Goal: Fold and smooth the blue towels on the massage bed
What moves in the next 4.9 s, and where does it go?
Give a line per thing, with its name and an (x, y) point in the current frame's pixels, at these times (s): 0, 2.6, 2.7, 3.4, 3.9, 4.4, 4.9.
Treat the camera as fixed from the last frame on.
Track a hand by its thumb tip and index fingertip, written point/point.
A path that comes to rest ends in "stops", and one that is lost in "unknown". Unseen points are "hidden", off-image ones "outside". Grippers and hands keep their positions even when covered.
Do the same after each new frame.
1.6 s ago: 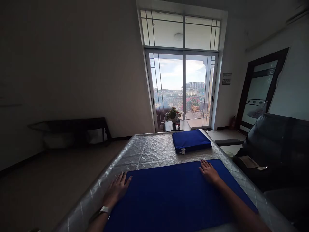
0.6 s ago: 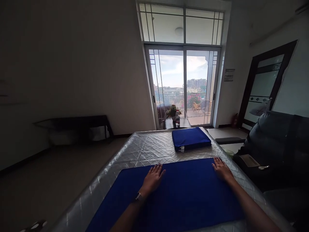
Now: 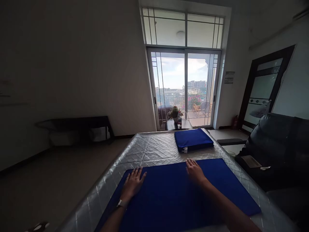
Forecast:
left hand: (145, 176)/(142, 168) (135, 214)/(136, 199) (166, 208)/(165, 191) unknown
right hand: (187, 168)/(186, 161) (219, 190)/(217, 179) (196, 193)/(195, 181) (234, 199)/(234, 185) (193, 190)/(193, 178) (199, 190)/(199, 178) (228, 186)/(226, 176)

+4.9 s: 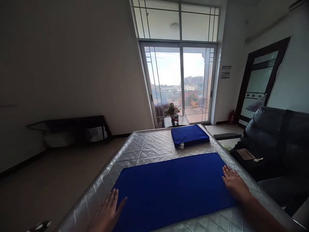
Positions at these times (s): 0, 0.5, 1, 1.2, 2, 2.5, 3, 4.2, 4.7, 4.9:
left hand: (125, 201)/(123, 190) (178, 177)/(173, 168) (143, 187)/(143, 178) (115, 200)/(116, 190) (176, 166)/(173, 160) unknown
right hand: (222, 177)/(221, 168) (178, 175)/(179, 165) (205, 170)/(206, 162) (220, 170)/(219, 162) (176, 166)/(176, 159) (214, 158)/(214, 153) (209, 159)/(210, 151) (192, 161)/(193, 155) (210, 159)/(212, 154) (205, 159)/(206, 153)

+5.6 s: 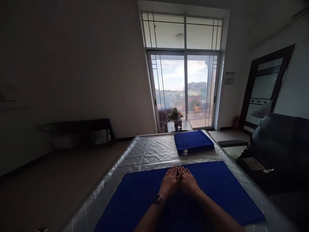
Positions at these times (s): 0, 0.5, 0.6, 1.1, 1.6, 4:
left hand: (181, 176)/(179, 168) (132, 180)/(129, 173) (130, 181)/(128, 173) (139, 177)/(134, 170) (182, 185)/(179, 176) (140, 207)/(137, 193)

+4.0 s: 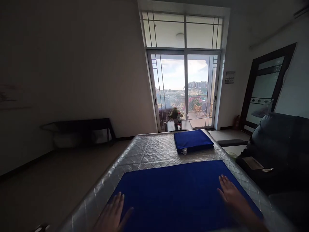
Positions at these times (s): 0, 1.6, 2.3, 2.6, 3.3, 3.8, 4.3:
right hand: (217, 191)/(217, 180) (224, 191)/(224, 180) (178, 175)/(177, 166) (191, 171)/(191, 164) (215, 167)/(216, 161) (207, 167)/(204, 159) (178, 177)/(176, 168)

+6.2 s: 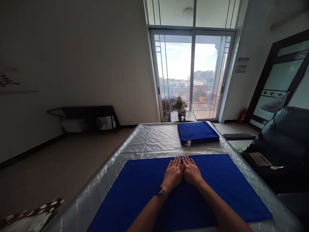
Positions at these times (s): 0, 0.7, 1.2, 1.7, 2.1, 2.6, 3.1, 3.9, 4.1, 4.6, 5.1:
left hand: (184, 167)/(182, 159) (142, 167)/(140, 160) (137, 168)/(133, 161) (183, 169)/(180, 161) (180, 171)/(177, 162) (134, 184)/(129, 172) (178, 181)/(176, 169) (136, 199)/(134, 183) (125, 205)/(126, 186) (170, 189)/(167, 172) (184, 195)/(181, 178)
right hand: (183, 166)/(182, 158) (221, 162)/(222, 155) (225, 162)/(227, 155) (182, 170)/(181, 161) (185, 169)/(186, 160) (227, 171)/(229, 162) (186, 179)/(186, 167) (224, 187)/(225, 174) (230, 188)/(232, 174) (187, 189)/(185, 173) (178, 194)/(178, 178)

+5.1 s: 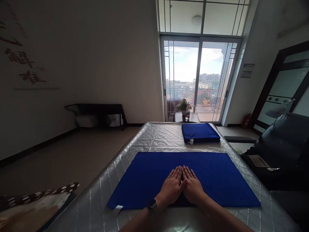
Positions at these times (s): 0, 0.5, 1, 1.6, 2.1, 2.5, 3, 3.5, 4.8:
left hand: (186, 183)/(183, 170) (135, 192)/(132, 177) (171, 180)/(168, 166) (189, 176)/(186, 165) (138, 186)/(140, 175) unknown
right hand: (180, 182)/(181, 170) (231, 188)/(233, 175) (201, 177)/(202, 167) (184, 174)/(184, 165) (228, 182)/(229, 173) (226, 180)/(228, 170) (184, 172)/(184, 164) (191, 173)/(194, 164) (184, 162)/(184, 155)

